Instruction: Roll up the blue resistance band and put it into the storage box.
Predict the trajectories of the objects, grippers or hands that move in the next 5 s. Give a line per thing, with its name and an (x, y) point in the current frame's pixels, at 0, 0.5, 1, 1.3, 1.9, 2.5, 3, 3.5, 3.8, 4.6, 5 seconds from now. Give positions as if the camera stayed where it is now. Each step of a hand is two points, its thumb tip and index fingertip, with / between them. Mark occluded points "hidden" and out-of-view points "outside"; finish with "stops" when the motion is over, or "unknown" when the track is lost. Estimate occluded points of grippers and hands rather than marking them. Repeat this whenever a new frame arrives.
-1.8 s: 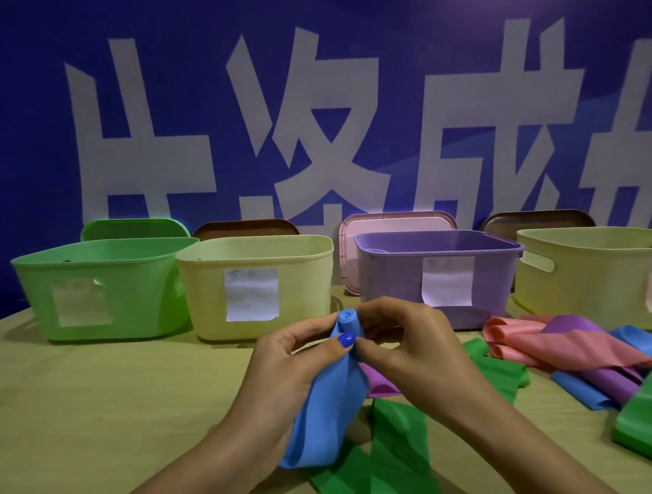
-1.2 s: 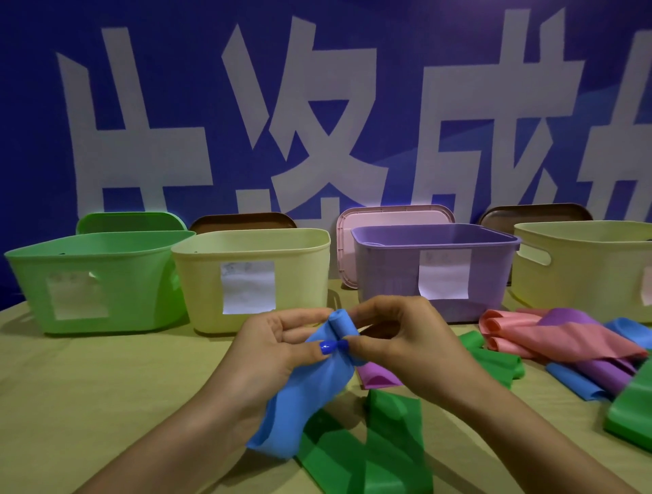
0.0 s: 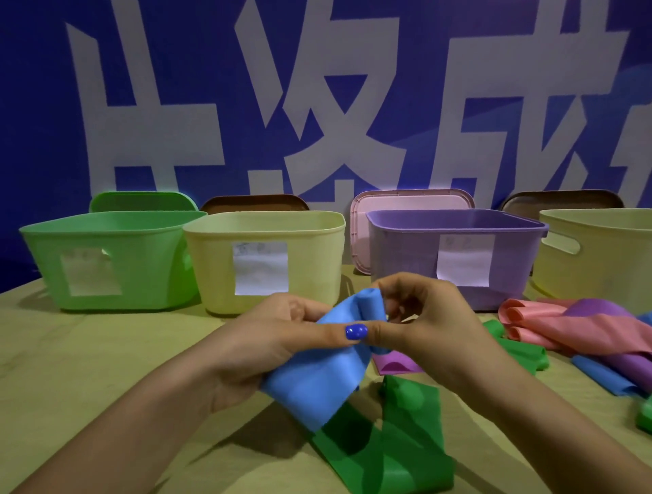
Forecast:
blue resistance band: (331, 359) (334, 328) (339, 318) (362, 324) (348, 340) (340, 316) (354, 315) (370, 329) (375, 323) (357, 333) (354, 319)
left hand: (368, 345)/(371, 345) (327, 365)/(318, 342) (351, 336)/(315, 333) (366, 337)/(325, 326) (375, 316)/(324, 288) (337, 309)/(329, 287) (344, 298)/(361, 296) (344, 298)/(370, 295) (351, 301)/(368, 301) (355, 351)/(367, 277) (351, 347)/(355, 297)
right hand: (341, 336)/(353, 305) (346, 361)/(331, 334) (337, 354)/(343, 343) (318, 349)/(348, 328) (352, 278)/(347, 315) (353, 307)/(353, 301) (344, 329)/(343, 286) (325, 354)/(342, 307) (328, 343)/(351, 324) (346, 316)/(337, 310) (355, 320)/(337, 305)

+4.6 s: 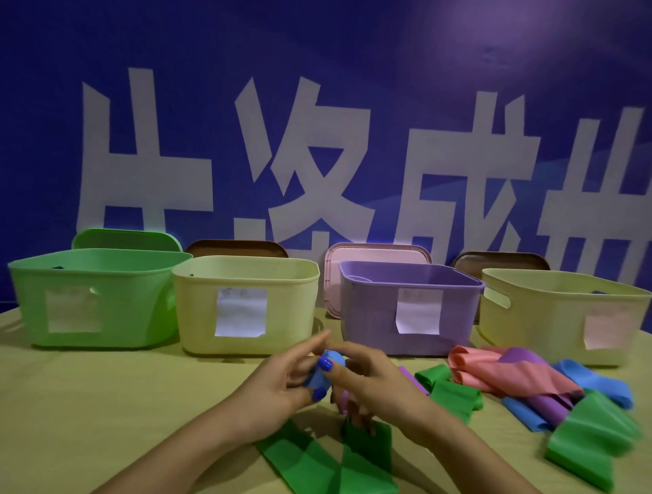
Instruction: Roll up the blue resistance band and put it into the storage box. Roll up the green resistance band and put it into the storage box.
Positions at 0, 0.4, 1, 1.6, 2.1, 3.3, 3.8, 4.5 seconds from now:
blue resistance band: (324, 374) (322, 362) (337, 385) (352, 395) (328, 361) hidden hidden hidden
green resistance band: (338, 469) (338, 469) (338, 469) (338, 469) (338, 469) (338, 469) (340, 483) (355, 425)
left hand: (321, 390)/(334, 325) (318, 387)/(324, 342) (338, 385)/(351, 370) (351, 384)/(366, 381) (327, 365)/(338, 348) (241, 338)/(257, 328) (308, 379)/(315, 378) (329, 371)/(329, 361)
right hand: (315, 359)/(308, 353) (322, 363)/(308, 350) (311, 362)/(339, 365) (330, 359)/(359, 363) (335, 345)/(323, 338) (296, 276)/(300, 256) (337, 403)/(337, 399) (378, 328)/(362, 310)

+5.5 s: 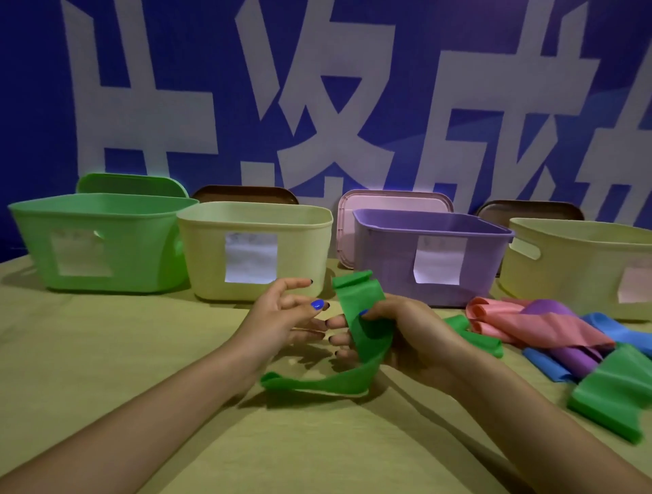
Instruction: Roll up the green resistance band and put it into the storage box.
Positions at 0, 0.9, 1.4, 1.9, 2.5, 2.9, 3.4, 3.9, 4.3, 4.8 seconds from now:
green resistance band: (363, 367) (350, 385) (351, 368) (344, 394) (322, 391) (323, 376) (329, 370) (331, 369) (325, 366) (332, 373)
left hand: (320, 305)/(317, 285) (280, 281)/(258, 257) (291, 281)/(300, 269) (277, 274)/(285, 261) (301, 277)/(306, 269) (338, 309)/(335, 305) (346, 312)/(353, 311) (344, 304)/(349, 305) (340, 306)/(342, 307) (342, 313)/(351, 317)
right hand: (359, 316)/(336, 308) (334, 371)/(322, 339) (365, 414)/(299, 370) (387, 431)/(332, 379) (374, 371)/(394, 396) (344, 296)/(335, 290) (345, 303)/(336, 301) (346, 298)/(342, 306) (346, 293)/(339, 308) (351, 306)/(343, 302)

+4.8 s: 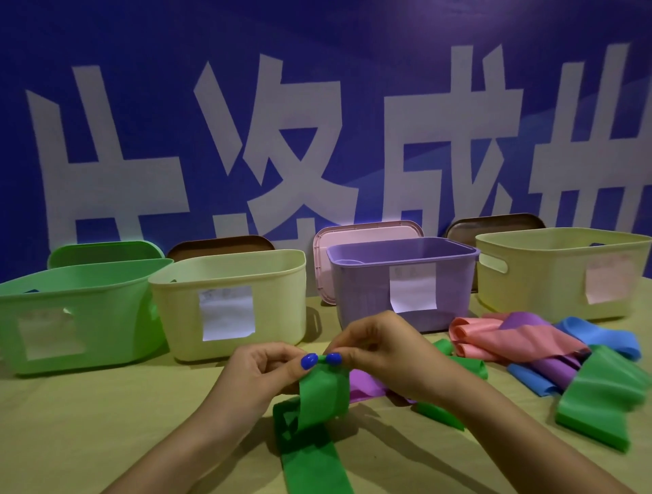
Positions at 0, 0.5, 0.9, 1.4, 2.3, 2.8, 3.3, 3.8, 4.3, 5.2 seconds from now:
left hand: (315, 362)/(326, 364) (318, 367)/(324, 384) (317, 367)/(328, 367) (326, 389)/(324, 357) (304, 371)/(331, 359) (314, 359)/(323, 346) (309, 369)/(307, 338) (307, 366)/(308, 337) (312, 372)/(321, 350) (312, 362)/(322, 346)
right hand: (327, 351)/(319, 348) (328, 347)/(329, 364) (325, 351)/(321, 359) (329, 358)/(330, 358) (329, 367)/(333, 372) (326, 364)/(324, 366) (322, 352)/(312, 343) (323, 353)/(315, 340) (333, 360)/(330, 352) (330, 355)/(321, 318)

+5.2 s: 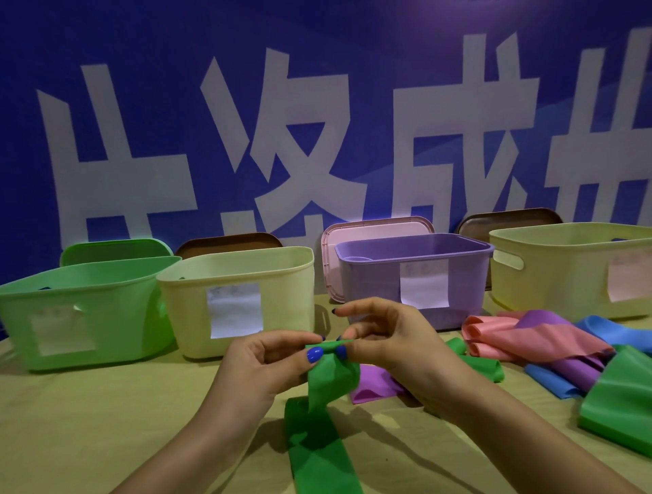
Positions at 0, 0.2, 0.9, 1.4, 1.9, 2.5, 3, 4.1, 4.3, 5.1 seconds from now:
left hand: (321, 361)/(331, 344) (317, 363)/(324, 343) (318, 364)/(321, 345) (322, 368)/(319, 339) (318, 360)/(321, 334) (350, 390)/(355, 373) (327, 346)/(341, 379) (341, 365)/(343, 397) (333, 368)/(340, 391) (355, 386)/(352, 397)
right hand: (339, 354)/(329, 316) (336, 354)/(321, 345) (330, 355)/(319, 349) (334, 341)/(322, 340) (329, 343)/(311, 335) (334, 348)/(327, 347) (332, 372)/(325, 360) (331, 390)/(319, 367) (324, 366)/(309, 373) (336, 372)/(333, 368)

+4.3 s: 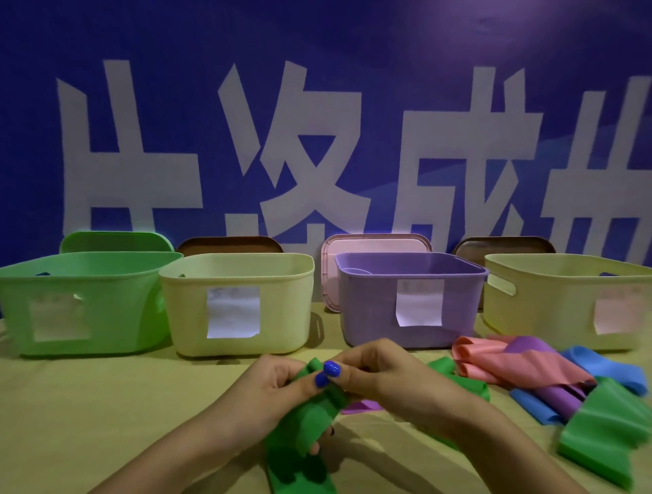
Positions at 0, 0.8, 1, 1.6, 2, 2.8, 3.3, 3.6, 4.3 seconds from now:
green resistance band: (304, 426) (304, 429) (296, 435) (297, 423) (296, 424) (287, 427) (283, 426) (283, 421) (286, 406)
left hand: (330, 377)/(333, 401) (350, 397)/(345, 407) (327, 368)/(341, 405) (328, 353)/(334, 384) (331, 375)/(331, 389) (327, 373)/(331, 387) (339, 397)/(337, 402) (330, 373)/(334, 395) (322, 364)/(326, 383)
right hand: (320, 375)/(305, 380) (331, 382)/(328, 377) (316, 396)/(325, 371) (327, 363)/(310, 362) (328, 372)/(322, 362) (331, 369)/(315, 362) (332, 368)/(320, 360) (329, 388)/(330, 368) (321, 368)/(308, 367)

